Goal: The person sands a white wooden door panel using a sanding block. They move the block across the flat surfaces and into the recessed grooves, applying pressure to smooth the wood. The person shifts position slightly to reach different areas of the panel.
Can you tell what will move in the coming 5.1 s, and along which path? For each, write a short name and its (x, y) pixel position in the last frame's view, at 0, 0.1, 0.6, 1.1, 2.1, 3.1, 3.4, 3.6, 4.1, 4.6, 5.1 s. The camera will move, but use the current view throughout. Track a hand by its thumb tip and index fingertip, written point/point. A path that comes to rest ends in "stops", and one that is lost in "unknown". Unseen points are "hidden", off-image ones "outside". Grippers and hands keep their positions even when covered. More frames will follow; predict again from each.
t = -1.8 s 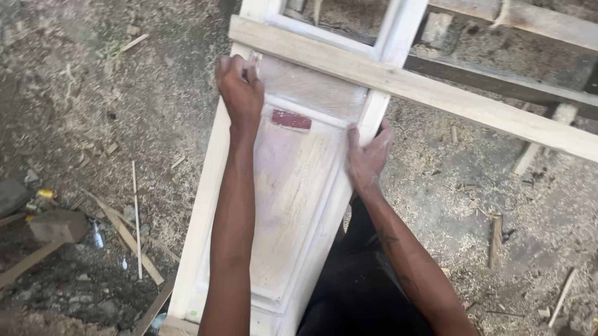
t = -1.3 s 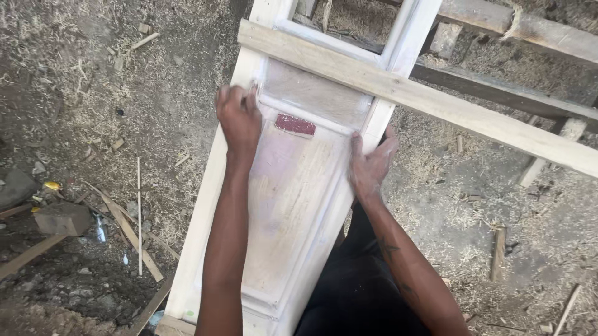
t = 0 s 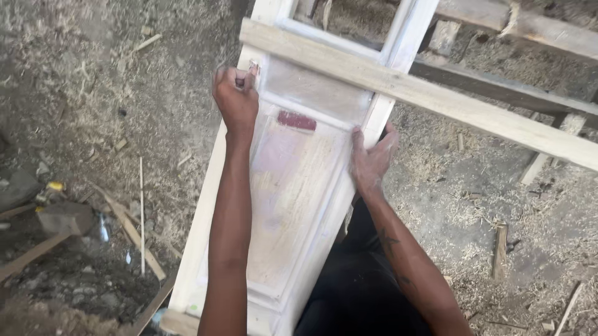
thin dusty rolled sandpaper strip: (253, 73) (249, 108) (260, 72) (241, 128) (221, 210) (244, 122) (211, 234) (209, 248) (231, 170) (252, 97) (204, 260)
left hand: (251, 80)/(245, 86) (245, 109)/(240, 113) (257, 76)/(254, 81) (239, 131)/(235, 136) (219, 205)/(218, 210) (241, 132)/(241, 134) (210, 230)/(211, 232) (206, 248)/(205, 247) (227, 176)/(229, 177) (247, 116)/(252, 105) (205, 258)/(203, 257)
right hand: (355, 129)/(385, 122) (355, 129)/(386, 122) (353, 131)/(385, 123) (353, 129)/(385, 121) (374, 129)/(384, 120) (372, 124)/(385, 118) (372, 126)/(384, 122) (371, 128)/(383, 124) (371, 127)/(382, 123) (370, 128)/(381, 121) (376, 123)/(383, 121)

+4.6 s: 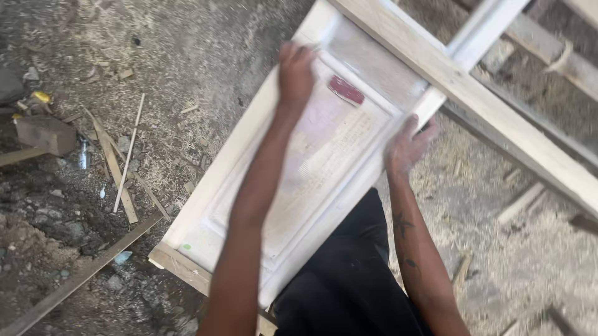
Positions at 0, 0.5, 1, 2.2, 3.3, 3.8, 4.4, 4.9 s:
thin dusty rolled sandpaper strip: (313, 50) (214, 196) (317, 48) (232, 184) (282, 121) (251, 162) (305, 85) (321, 68)
left hand: (300, 68)/(310, 59) (215, 194)/(214, 193) (306, 63)/(315, 50) (231, 189)/(231, 186) (280, 123)/(279, 122) (253, 162)/(253, 162) (305, 85)/(304, 85) (312, 82)/(313, 80)

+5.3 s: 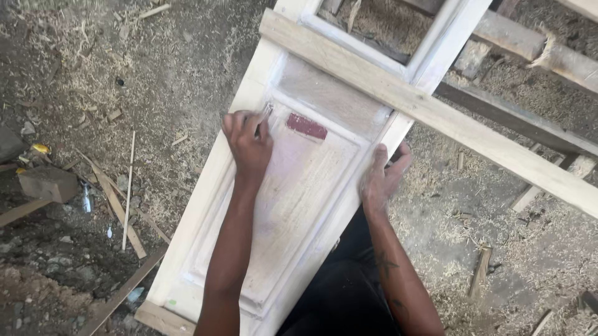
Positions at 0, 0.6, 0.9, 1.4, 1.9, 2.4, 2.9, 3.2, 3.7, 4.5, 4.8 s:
thin dusty rolled sandpaper strip: (267, 112) (269, 105) (263, 124) (270, 108) (257, 137) (252, 145) (250, 145) (258, 130) (252, 131) (265, 106) (251, 133)
left hand: (264, 124)/(263, 122) (263, 123)/(263, 121) (261, 127)/(262, 127) (267, 121)/(267, 120) (256, 145)/(258, 145) (253, 147)/(253, 147) (252, 151)/(250, 147) (255, 142)/(257, 139) (251, 142)/(250, 140) (261, 118)/(260, 118) (252, 138)/(251, 135)

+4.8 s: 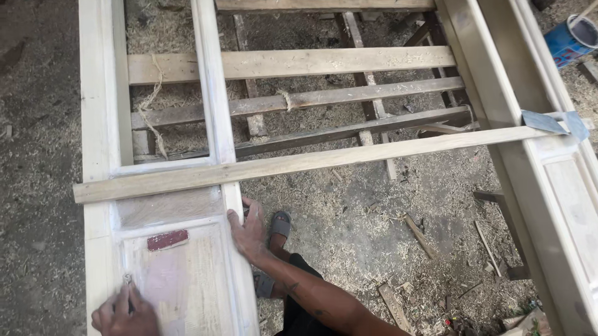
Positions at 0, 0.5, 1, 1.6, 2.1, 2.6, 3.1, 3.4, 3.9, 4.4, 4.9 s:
dark red rectangular sandpaper piece: (167, 240) (167, 240) (167, 240) (167, 240) (167, 240) (167, 240) (167, 240) (167, 240) (167, 240) (162, 247) outside
thin dusty rolled sandpaper strip: (127, 283) (131, 287) (131, 288) (130, 296) outside (130, 283) outside (144, 286) outside outside outside
left hand: (131, 287)/(128, 284) (133, 296)/(134, 291) (131, 289)/(129, 284) (132, 299)/(131, 296) outside (138, 294)/(135, 290) outside (145, 301)/(140, 294) outside outside outside
right hand: (231, 211)/(244, 200) (233, 212)/(242, 202) (236, 212)/(244, 201) (235, 212)/(243, 203) (236, 208)/(242, 203) (236, 206)/(244, 202) (237, 203)/(243, 199) (239, 204)/(245, 200) (238, 205)/(245, 199) (166, 278)/(156, 251) outside

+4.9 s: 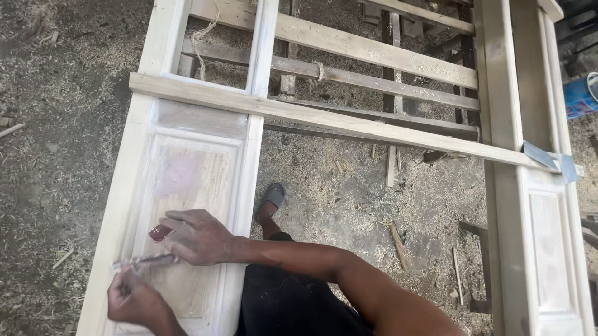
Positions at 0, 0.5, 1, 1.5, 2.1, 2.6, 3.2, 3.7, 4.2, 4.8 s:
thin dusty rolled sandpaper strip: (146, 262) (187, 181) (183, 146) (177, 146) (173, 144) (181, 145) (161, 140) (150, 136) (166, 143) (156, 139)
left hand: (127, 266)/(129, 266) (178, 182)/(175, 182) (116, 152)/(128, 175) (111, 152)/(123, 173) (112, 152)/(123, 173) (114, 154)/(125, 172) (109, 150)/(119, 170) (110, 151)/(118, 170) stops
right hand: (171, 247)/(162, 222) (206, 184)/(194, 173) (186, 147)/(189, 144) (181, 146)/(179, 144) (179, 143)/(176, 140) (183, 144)/(182, 144) (157, 141)/(157, 138) (151, 136)/(159, 133) (161, 138)/(170, 137) (158, 138)/(166, 136)

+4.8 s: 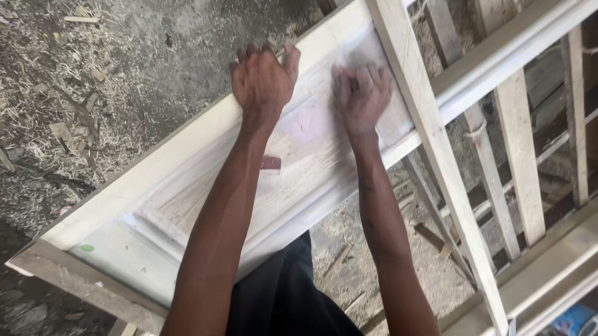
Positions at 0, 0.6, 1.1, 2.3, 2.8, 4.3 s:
thin dusty rolled sandpaper strip: (337, 73) (336, 66) (348, 83) (344, 66) (346, 74) (334, 80)
left hand: (291, 42)/(268, 54) (287, 41)/(265, 62) (287, 33)/(265, 47) (285, 45)/(261, 52) (292, 41)/(265, 51) (297, 67)/(268, 63)

